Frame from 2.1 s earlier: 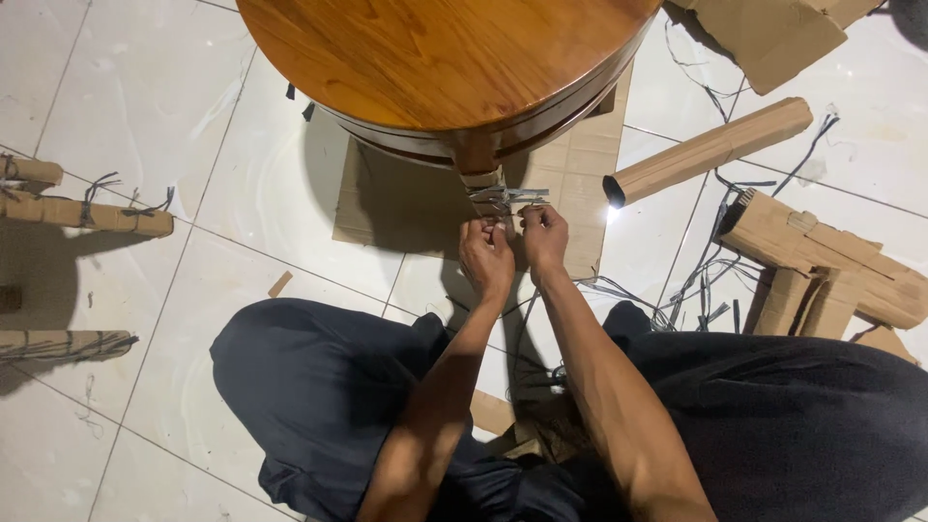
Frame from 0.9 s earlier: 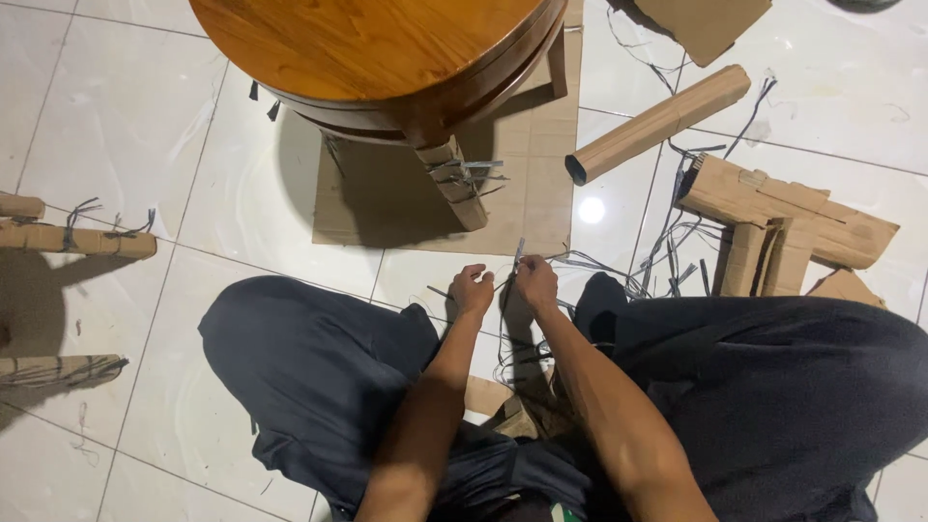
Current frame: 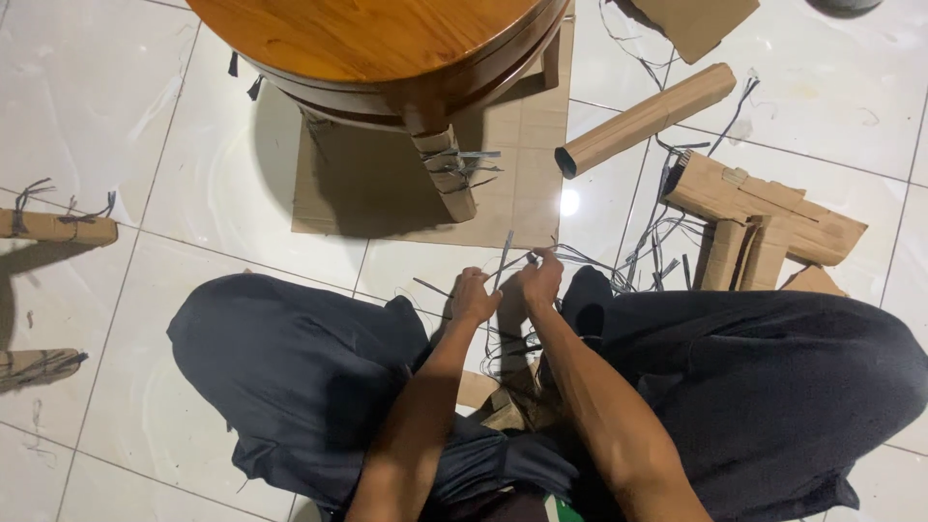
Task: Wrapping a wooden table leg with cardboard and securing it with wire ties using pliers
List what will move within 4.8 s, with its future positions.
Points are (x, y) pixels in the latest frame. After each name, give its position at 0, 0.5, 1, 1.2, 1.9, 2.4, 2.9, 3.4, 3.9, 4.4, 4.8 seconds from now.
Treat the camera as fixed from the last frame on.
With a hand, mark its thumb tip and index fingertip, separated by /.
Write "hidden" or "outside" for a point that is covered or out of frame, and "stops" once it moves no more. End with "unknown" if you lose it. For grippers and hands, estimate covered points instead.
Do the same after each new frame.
thin dark gray tie strip: (500, 270) (502, 251) (506, 234) (500, 235) (500, 235) (500, 235) (492, 242) (481, 214) (475, 219) stops
left hand: (498, 292)/(486, 281) (501, 283)/(487, 261) (493, 238)/(487, 223) (476, 263)/(468, 250) (470, 267)/(443, 254) (477, 264)/(463, 253) (478, 270)/(467, 259) (455, 219)/(459, 208) (448, 204)/(444, 209) (448, 209)/(444, 210) (452, 217)/(459, 220)
right hand: (533, 265)/(534, 250) (517, 261)/(523, 254) (527, 262)/(529, 254) (524, 262)/(526, 253) (516, 261)/(515, 254) (508, 253)/(507, 243) (508, 247)/(507, 233) (509, 223)/(496, 230) (503, 191)/(502, 195) (492, 195)/(491, 184) (482, 215)/(472, 204)

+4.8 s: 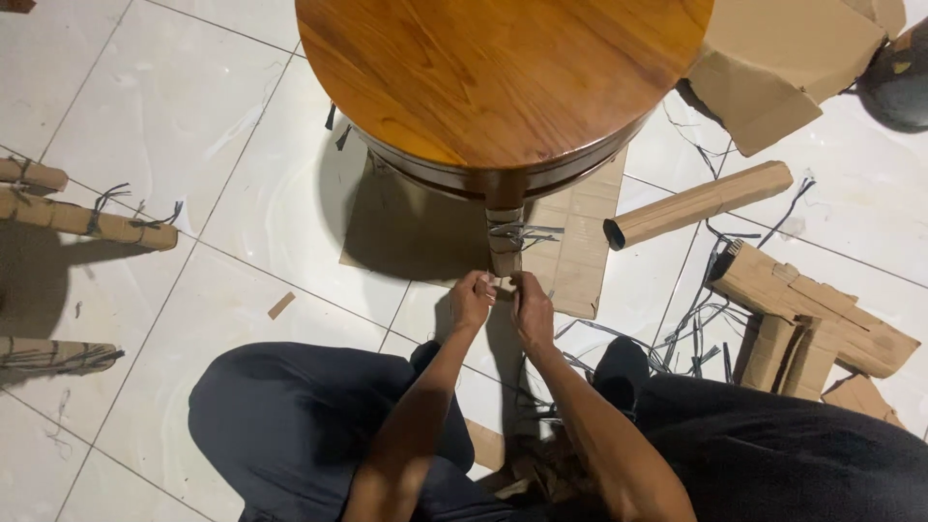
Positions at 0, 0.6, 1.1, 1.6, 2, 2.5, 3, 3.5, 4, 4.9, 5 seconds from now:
left hand: (485, 276)/(492, 280) (488, 305)/(493, 308) (503, 322)/(505, 319) (495, 318)/(494, 329) (497, 308)/(495, 313) (491, 282)/(487, 286) (503, 283)/(502, 293) (493, 282)/(481, 290) (476, 279)/(476, 284) stops
right hand: (521, 288)/(513, 275) (508, 295)/(502, 288) (501, 296)/(505, 298) (504, 289)/(501, 288) (495, 307)/(488, 298) (505, 303)/(500, 302) (512, 295)/(511, 293) (513, 296)/(512, 294) (534, 279)/(536, 284) (557, 275)/(546, 279) (556, 276)/(544, 280)

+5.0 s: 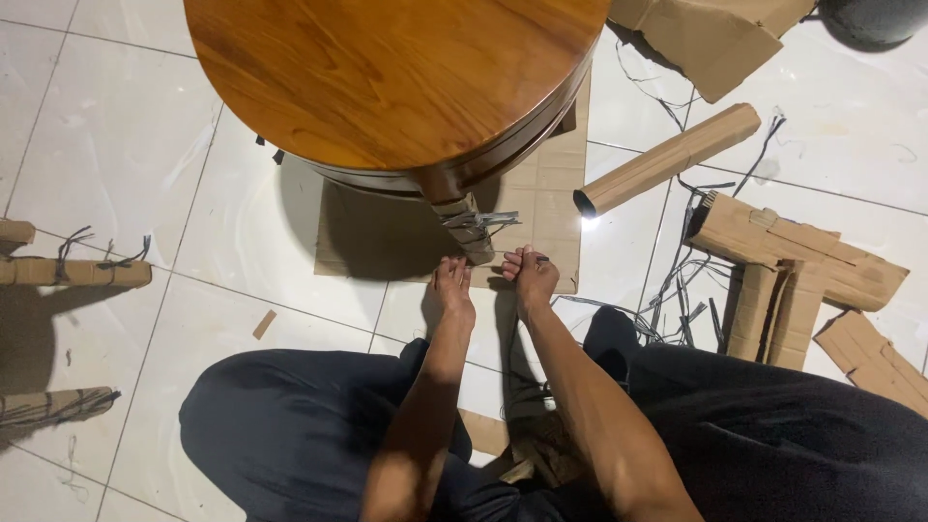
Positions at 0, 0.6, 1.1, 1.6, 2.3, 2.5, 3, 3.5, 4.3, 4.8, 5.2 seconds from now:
left hand: (446, 259)/(448, 260) (449, 263)/(454, 272) (470, 277)/(469, 286) (475, 269)/(472, 288) (477, 277)/(483, 282) (479, 280)/(481, 283) (464, 266)/(458, 272) (486, 294)/(491, 291) (471, 264)/(467, 268) (478, 263)/(475, 264) (479, 258)/(476, 264)
right hand: (530, 245)/(519, 251) (540, 243)/(524, 250) (529, 215)/(516, 226) (539, 222)/(546, 220) (486, 255)/(481, 266) (489, 251)/(483, 262) (490, 248)/(485, 260) (495, 250)/(485, 257) (492, 247)/(486, 256) (495, 247)/(494, 255) (486, 269)/(485, 277)

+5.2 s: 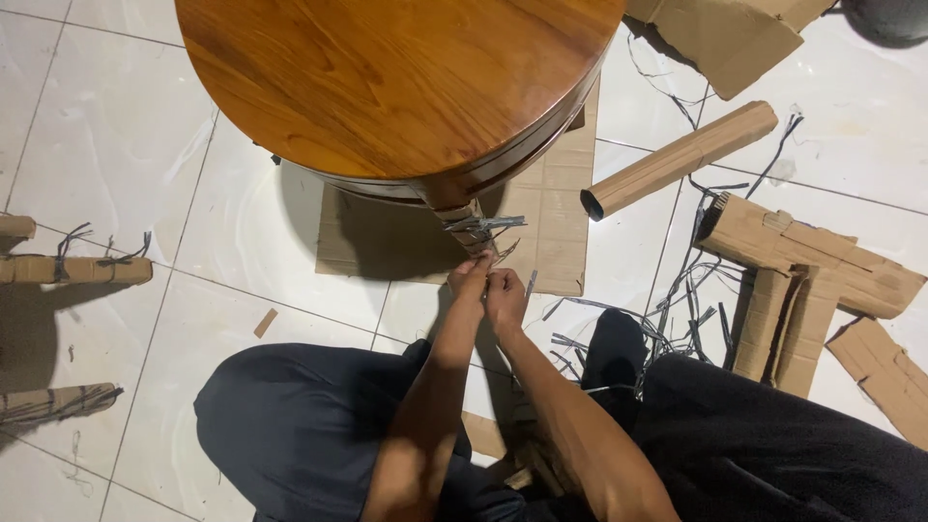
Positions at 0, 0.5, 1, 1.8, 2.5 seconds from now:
thin dark gray tie strip: (497, 257) (495, 259) (492, 257) (490, 254) (457, 229)
left hand: (491, 254)/(488, 261) (488, 258)/(487, 264) (490, 261)/(481, 263) (474, 262)/(468, 265) (516, 221)/(523, 205)
right hand: (499, 266)/(498, 275) (498, 260)/(498, 264) (501, 254)/(498, 260) (511, 238)/(509, 247) (579, 89)/(567, 88)

